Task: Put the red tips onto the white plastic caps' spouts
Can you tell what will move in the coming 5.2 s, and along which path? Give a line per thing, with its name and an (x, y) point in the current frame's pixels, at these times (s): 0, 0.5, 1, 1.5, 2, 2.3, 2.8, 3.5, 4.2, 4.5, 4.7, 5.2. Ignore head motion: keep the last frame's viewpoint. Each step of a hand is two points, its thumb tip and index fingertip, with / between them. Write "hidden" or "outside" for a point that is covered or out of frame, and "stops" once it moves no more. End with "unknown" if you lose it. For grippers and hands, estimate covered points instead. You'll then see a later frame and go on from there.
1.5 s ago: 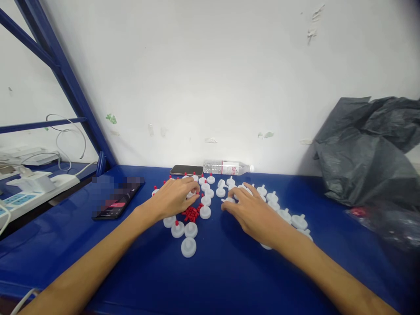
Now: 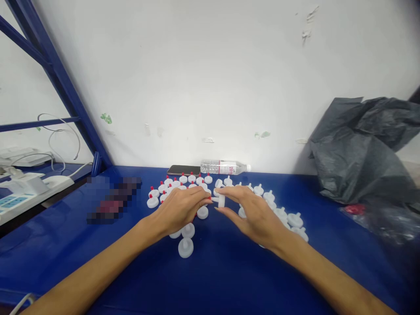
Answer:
white plastic spout cap: (220, 200) (219, 202) (189, 179) (177, 187) (180, 191) (179, 196) (177, 197) hidden hidden hidden hidden hidden
white plastic spout cap: (203, 212) (203, 212) (203, 212) (203, 212) (203, 212) (203, 212) (203, 212) (203, 214) (214, 225) (215, 214) (217, 210) (219, 208)
small red tip: hidden hidden hidden hidden hidden hidden hidden hidden hidden hidden (202, 199) (213, 207)
left hand: (207, 197)/(207, 202) (210, 198)/(209, 206) (182, 173)/(179, 182) (170, 185)/(164, 198) (178, 184)/(176, 192) (174, 189)/(172, 197) (174, 190)/(173, 197) (177, 200)/(183, 207) (180, 201)/(181, 207) (189, 195)/(191, 198) (200, 197)/(202, 201) (203, 204)/(214, 209)
right hand: (220, 204)/(212, 194) (220, 205)/(206, 197) (234, 195)/(215, 193) (230, 203)/(209, 206) (229, 204)/(212, 208) (229, 206)/(210, 210) (225, 203)/(210, 207) (209, 224)/(198, 217) (214, 224)/(207, 227) (221, 216)/(210, 222) (221, 212)/(212, 217) (226, 211)/(211, 216)

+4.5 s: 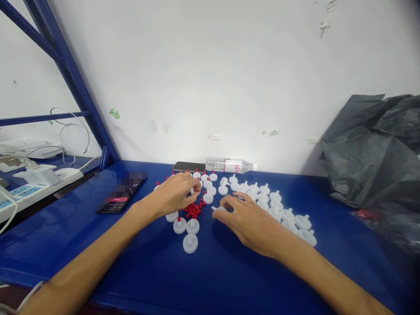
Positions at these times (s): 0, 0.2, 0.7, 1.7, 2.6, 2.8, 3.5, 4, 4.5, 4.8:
white plastic spout cap: (220, 212) (222, 207) (224, 206) (224, 203) (223, 211) (224, 218) (223, 221) (226, 211) (172, 169) (163, 169)
small red tip: hidden (207, 196) (217, 204) (214, 201) (221, 197) (225, 202) (224, 205) hidden hidden hidden
left hand: (194, 191)/(196, 195) (205, 194)/(207, 198) (207, 201)/(218, 206) (204, 198)/(212, 205) (225, 219)/(222, 209) (216, 222)/(219, 217) (216, 224)/(212, 223) (214, 218)/(225, 213) (182, 162)/(187, 163) (164, 165)/(167, 168)
right hand: (225, 213)/(214, 219) (226, 210)/(216, 215) (231, 209)/(216, 213) (232, 204)/(227, 219) (222, 206)/(212, 185) (216, 216)/(206, 183) (217, 218)/(209, 197) (223, 205)/(209, 190) (230, 196)/(219, 184) (230, 197)/(220, 200)

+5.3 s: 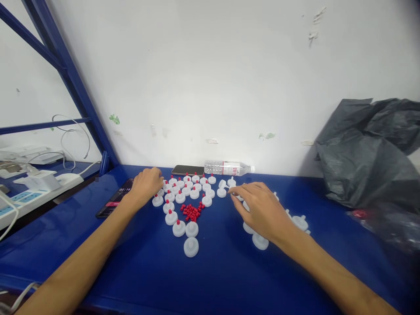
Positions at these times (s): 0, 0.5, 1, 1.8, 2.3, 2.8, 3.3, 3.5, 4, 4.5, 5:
white plastic spout cap: hidden hidden hidden (228, 197) (226, 200) (225, 202) (226, 202) (227, 201) (222, 212) (222, 210) (263, 175)
small red tip: hidden hidden hidden hidden (201, 202) (215, 196) (218, 202) hidden hidden hidden (266, 169)
left hand: (159, 179)/(160, 180) (191, 188)/(195, 194) (202, 195)/(207, 196) (208, 195)/(211, 198) (199, 200)/(199, 206) (214, 195)/(215, 197) (223, 208)/(218, 203) (224, 214)/(220, 190) (223, 227)/(223, 213) (224, 223)/(225, 210) (199, 197)/(199, 204)
right hand: (234, 194)/(226, 196) (227, 200)/(222, 199) (225, 200)/(222, 205) (224, 201)/(221, 191) (224, 203)/(221, 193) (224, 206)/(219, 196) (225, 205)/(214, 199) (224, 204)/(214, 199) (215, 214)/(207, 203) (217, 212)/(208, 207) (261, 172)/(262, 171)

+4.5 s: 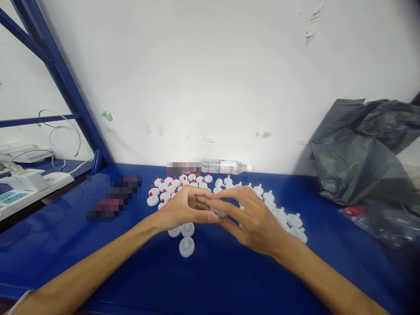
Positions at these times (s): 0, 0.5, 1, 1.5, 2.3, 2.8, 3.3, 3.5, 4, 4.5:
white plastic spout cap: (219, 210) (259, 174) (273, 188) (272, 188) stops
white plastic spout cap: hidden (258, 190) (258, 190) (259, 189) (229, 200) (225, 204) (217, 209) (214, 210) (238, 183) (260, 186)
small red tip: hidden (263, 168) (276, 181) (275, 181) stops
small red tip: hidden hidden hidden (195, 207) (212, 195) (218, 205) (215, 219) (214, 218) (239, 183) (261, 180)
left hand: (220, 223)/(221, 209) (196, 196)/(195, 203) (192, 202)/(191, 209) (191, 204)/(191, 210) (212, 195)/(215, 197) (220, 204)/(219, 209) (217, 236)/(227, 193) (221, 238)/(229, 208) (207, 195)/(212, 198) (200, 213)/(206, 213)
right hand: (213, 212)/(204, 207) (258, 171)/(258, 170) (273, 183)/(273, 186) (261, 183)/(261, 187) (226, 198)/(219, 197) (218, 206)/(211, 202) (222, 208)/(207, 218) (221, 208)/(207, 219) (239, 183)/(236, 183) (261, 182)/(258, 183)

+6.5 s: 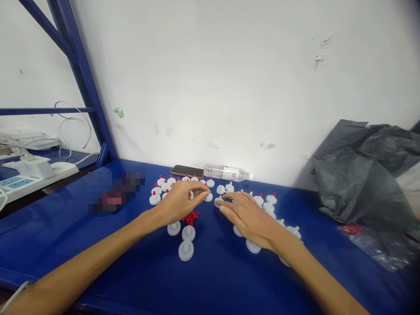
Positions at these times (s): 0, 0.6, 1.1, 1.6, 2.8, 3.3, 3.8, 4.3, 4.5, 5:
white plastic spout cap: (219, 202) (225, 206) (222, 208) (217, 217) (215, 214) stops
white plastic spout cap: hidden hidden hidden hidden hidden (228, 193) (228, 193) (229, 196) (227, 199) (218, 206)
small red tip: (209, 191) (213, 198) (215, 206) hidden (217, 207) stops
small red tip: hidden hidden hidden hidden hidden hidden hidden hidden (202, 193) (211, 199)
left hand: (208, 192)/(209, 198) (209, 198)/(214, 199) (218, 210)/(218, 201) (215, 223)/(222, 215) (190, 199)/(192, 207) (185, 207)/(187, 213) unknown
right hand: (218, 208)/(212, 205) (220, 210)/(215, 212) (223, 209)/(219, 220) (216, 220)/(209, 234) (224, 201)/(216, 196) (223, 202)/(215, 198) (226, 197)/(219, 195) (227, 197)/(220, 195) (225, 201)/(217, 200) (218, 210)/(213, 214)

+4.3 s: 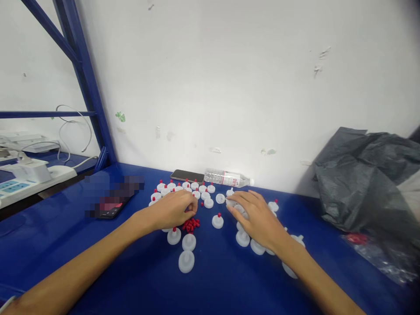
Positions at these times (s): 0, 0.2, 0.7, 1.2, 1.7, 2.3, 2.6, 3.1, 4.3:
white plastic spout cap: (231, 203) (229, 206) (221, 214) (222, 213) (218, 219) (219, 219) (232, 201) hidden hidden
white plastic spout cap: (220, 199) (220, 199) (220, 199) (220, 199) (220, 199) (220, 199) (220, 199) (220, 199) (221, 207)
small red tip: hidden (203, 200) (213, 206) (215, 207) (223, 202) (231, 196) (234, 193) hidden hidden
small red tip: hidden hidden hidden hidden hidden hidden hidden (199, 214) (208, 199)
left hand: (187, 211)/(190, 217) (201, 201)/(203, 205) (217, 206)/(215, 207) (221, 209)/(214, 207) (216, 220)/(226, 205) (226, 215)/(226, 217) (203, 201)/(205, 200) (195, 214)/(194, 219) (208, 203)/(211, 204)
right hand: (229, 204)/(222, 201) (227, 208)/(219, 207) (220, 218)/(215, 222) (222, 218)/(216, 221) (222, 222)/(209, 231) (221, 217)/(207, 220) (233, 202)/(222, 201) (226, 205)/(216, 206) (217, 208)/(212, 201)

